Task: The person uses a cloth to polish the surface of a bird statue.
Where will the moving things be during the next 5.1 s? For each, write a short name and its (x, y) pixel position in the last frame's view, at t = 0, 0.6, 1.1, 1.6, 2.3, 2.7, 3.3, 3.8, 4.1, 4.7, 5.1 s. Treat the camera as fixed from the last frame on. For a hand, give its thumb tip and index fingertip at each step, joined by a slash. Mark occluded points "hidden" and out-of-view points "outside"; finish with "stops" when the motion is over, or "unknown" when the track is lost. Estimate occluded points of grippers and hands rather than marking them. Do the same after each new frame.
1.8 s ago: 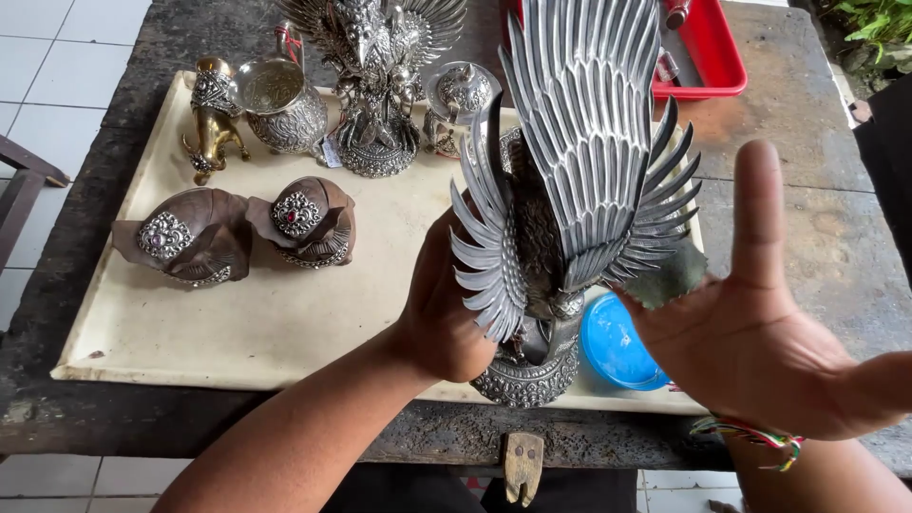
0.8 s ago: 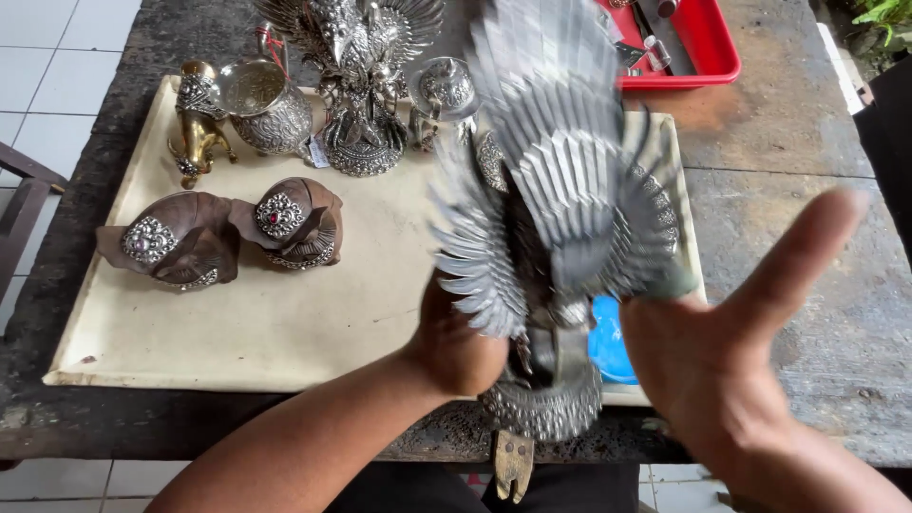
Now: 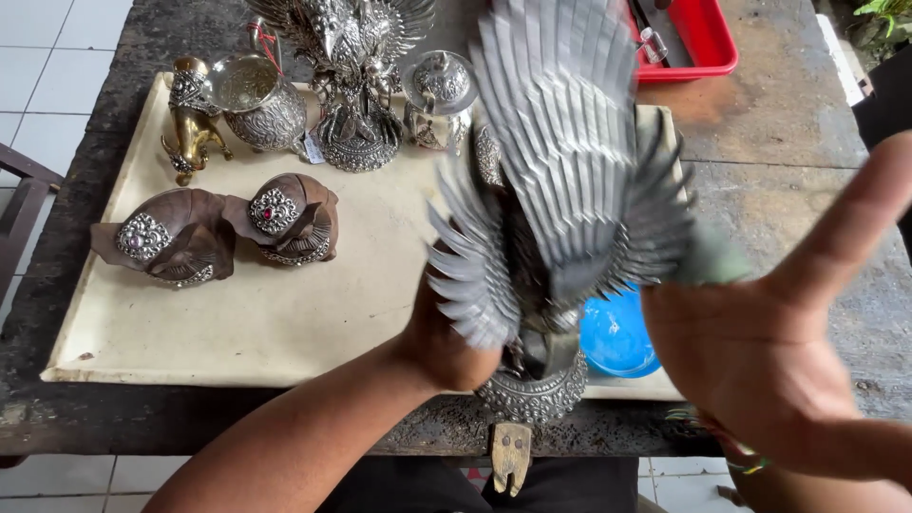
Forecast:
silver winged bird statue: (544, 259) (568, 271) (574, 264) (532, 242) (538, 229) (555, 200) (537, 208) (528, 197) (580, 180) (555, 232) (540, 229)
green polishing cloth: (710, 259) (730, 226) (732, 199) (817, 201) (573, 113) (608, 105) (590, 164) (565, 275) (693, 185) (662, 233) (611, 213)
left hand: (523, 286)/(545, 250) (523, 276)/(546, 242) (531, 266)/(546, 273) (485, 207)/(517, 258) (499, 218)/(534, 236) (532, 235)/(534, 188) (502, 197)/(528, 195) (491, 169)/(528, 156) (555, 216)/(545, 156) (544, 258)/(539, 197) (529, 283)/(531, 209)
right hand: outside/(884, 152) (744, 264)/(808, 109) (721, 209)/(747, 181) (812, 204)/(818, 166) (573, 345)/(581, 175) (625, 348)/(608, 164) (585, 248)/(591, 202) (557, 299)/(601, 228) (676, 179)/(700, 172) (710, 162)/(711, 215) (643, 385)/(625, 218)

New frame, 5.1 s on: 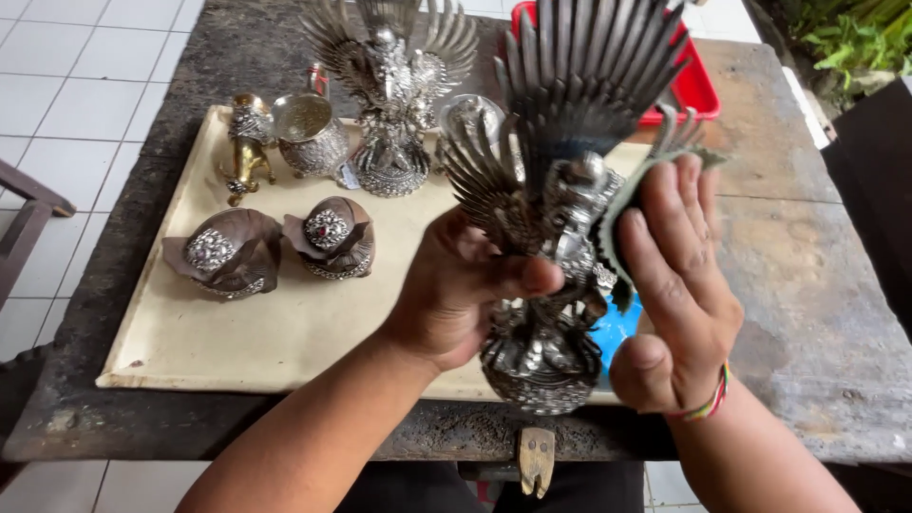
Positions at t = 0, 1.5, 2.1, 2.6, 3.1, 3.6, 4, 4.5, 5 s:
silver winged bird statue: (563, 235) (576, 265) (592, 288) (581, 281) (581, 281) (587, 289) (591, 287) (590, 285) (598, 284)
green polishing cloth: (621, 221) (688, 245) (713, 240) (768, 216) (686, 275) (688, 288) (682, 299) (671, 299) (704, 305)
left hand: (555, 278)/(553, 220) (570, 313)/(571, 249) (583, 332)/(590, 266) (574, 331)/(574, 269) (567, 333)/(571, 264) (582, 342)/(584, 291) (590, 333)/(595, 270) (581, 325)/(522, 310) (579, 325)/(548, 297)
right hand: (651, 358)/(632, 226) (647, 257)/(668, 216) (712, 262)/(690, 225) (802, 215)/(777, 205) (679, 273)/(714, 224) (708, 284)/(688, 271) (689, 275)/(676, 262) (693, 275)/(663, 260) (695, 256)/(670, 274)

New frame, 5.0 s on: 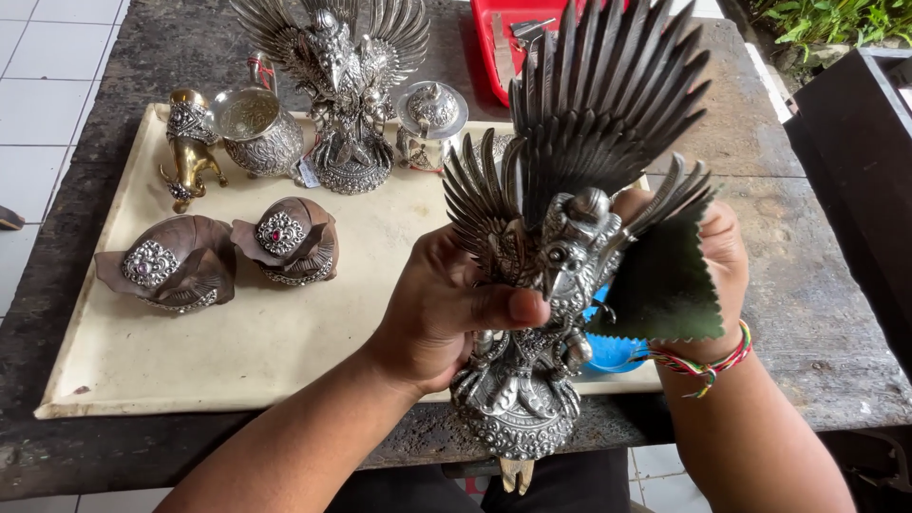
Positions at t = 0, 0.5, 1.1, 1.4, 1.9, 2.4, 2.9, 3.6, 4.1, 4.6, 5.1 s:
silver winged bird statue: (553, 268) (544, 270) (535, 271) (535, 273) (539, 282) (537, 279) (532, 273) (535, 268) (538, 259) (526, 264) (504, 276)
green polishing cloth: (663, 282) (611, 312) (607, 317) (601, 320) (598, 339) (611, 298) (628, 257) (607, 266) (650, 195) (625, 200) (681, 181)
left hand: (536, 313)/(504, 285) (526, 311)/(532, 241) (513, 317)/(525, 236) (518, 320)/(529, 234) (513, 334)/(518, 259) (512, 315)/(515, 248) (508, 305)/(517, 241) (518, 304)/(487, 287) (536, 295)/(477, 294) (522, 298)/(518, 245) (493, 315)/(464, 227)
right hand: (651, 232)/(629, 252) (634, 261)/(609, 236) (616, 274)/(622, 242) (612, 285)/(605, 236) (617, 297)/(600, 270) (607, 273)/(607, 283) (664, 238)/(635, 282) (614, 250)/(648, 189) (663, 193)/(630, 202) (627, 187)/(616, 200) (708, 189)/(710, 178)

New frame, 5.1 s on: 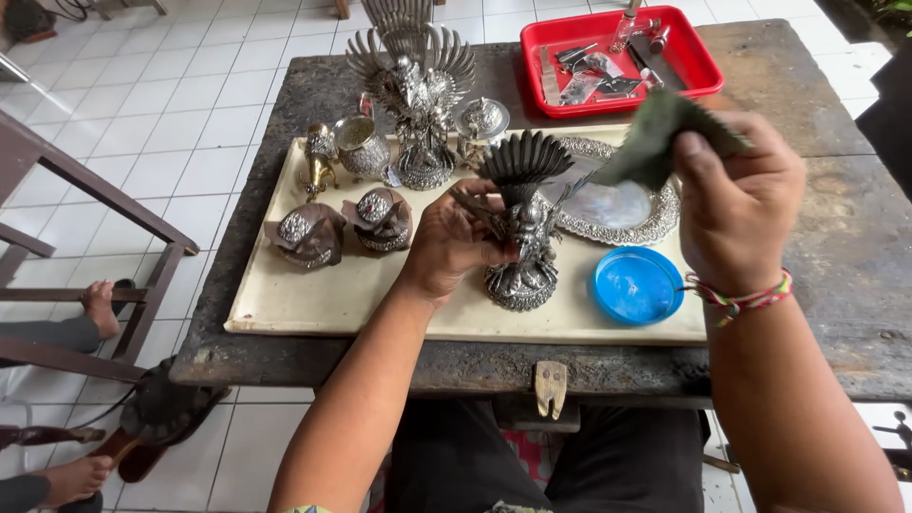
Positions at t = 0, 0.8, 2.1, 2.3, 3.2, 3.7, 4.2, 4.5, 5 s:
green polishing cloth: (658, 140) (445, 244) (485, 226) (470, 233) (475, 248) (468, 239) (498, 238) (475, 239) (481, 229)
left hand: (513, 256)/(493, 193) (448, 231)/(433, 232) (493, 221)/(478, 217) (486, 233)/(470, 220) (493, 244)/(486, 237) (482, 238)/(483, 245) (500, 235)/(479, 232) (482, 236)/(477, 232) (485, 229)/(479, 225)
right hand: (680, 142)/(683, 135) (571, 196)/(589, 123) (535, 218)/(549, 141) (532, 220)/(547, 135) (543, 221)/(558, 132) (546, 221)/(557, 135) (544, 226)/(558, 134) (544, 225)/(559, 134) (547, 217)/(566, 129)

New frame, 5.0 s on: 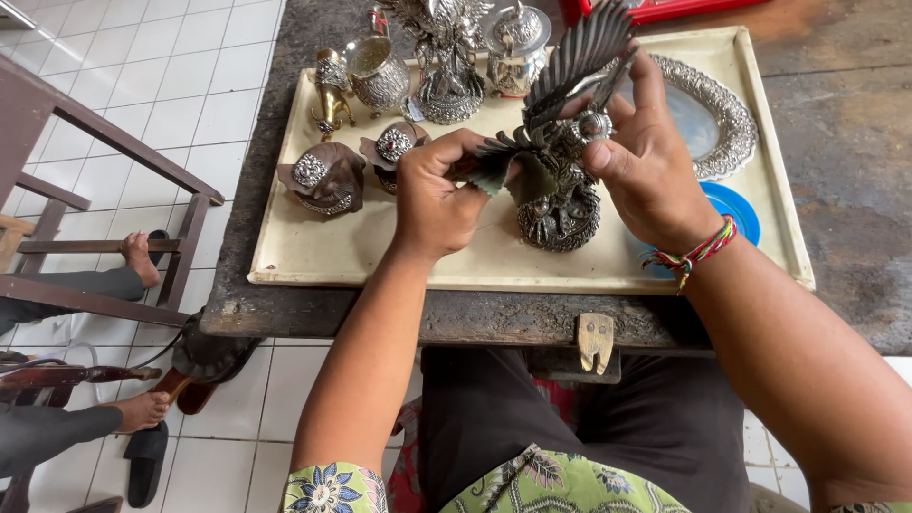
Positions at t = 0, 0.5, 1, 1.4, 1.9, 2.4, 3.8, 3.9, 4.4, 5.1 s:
green polishing cloth: (510, 171) (520, 191) (533, 170) (529, 174) (536, 175) (540, 159) (545, 152) (546, 151) (533, 153) (502, 187)
left hand: (515, 171)/(508, 167) (537, 178)/(511, 173) (534, 172)/(509, 175) (537, 165)/(517, 168) (541, 162)/(509, 174) (542, 160)/(495, 183) (537, 151)/(532, 128) (544, 146)/(541, 126) (529, 155)/(511, 142) (504, 172)/(497, 158)
right hand: (594, 153)/(617, 38) (601, 143)/(604, 51) (603, 142)/(602, 47) (605, 134)/(603, 48) (604, 138)/(594, 55) (597, 142)/(590, 65) (591, 147)/(590, 66) (589, 146)/(590, 68) (583, 148)/(587, 66) (571, 147)/(582, 69)

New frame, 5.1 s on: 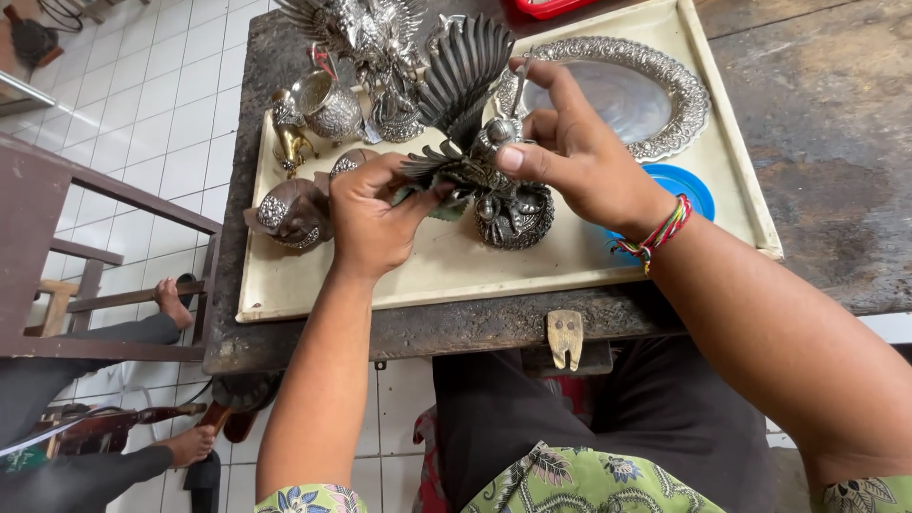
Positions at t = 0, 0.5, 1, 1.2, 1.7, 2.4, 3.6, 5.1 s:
green polishing cloth: (450, 204) (442, 191) (440, 183) (464, 186) (461, 191) (454, 202) (464, 202) (470, 206)
left hand: (450, 189)/(441, 176) (439, 181)/(438, 180) (438, 175)/(426, 172) (440, 181)/(419, 178) (444, 182)/(426, 184) (474, 193)/(433, 179) (444, 185)/(437, 174) (483, 179)/(437, 182)
right hand: (505, 156)/(512, 71) (510, 159)/(508, 78) (507, 163)/(505, 81) (504, 165)/(506, 85) (501, 169)/(502, 85) (502, 169)/(502, 86) (502, 167)/(502, 88) (496, 168)/(495, 78)

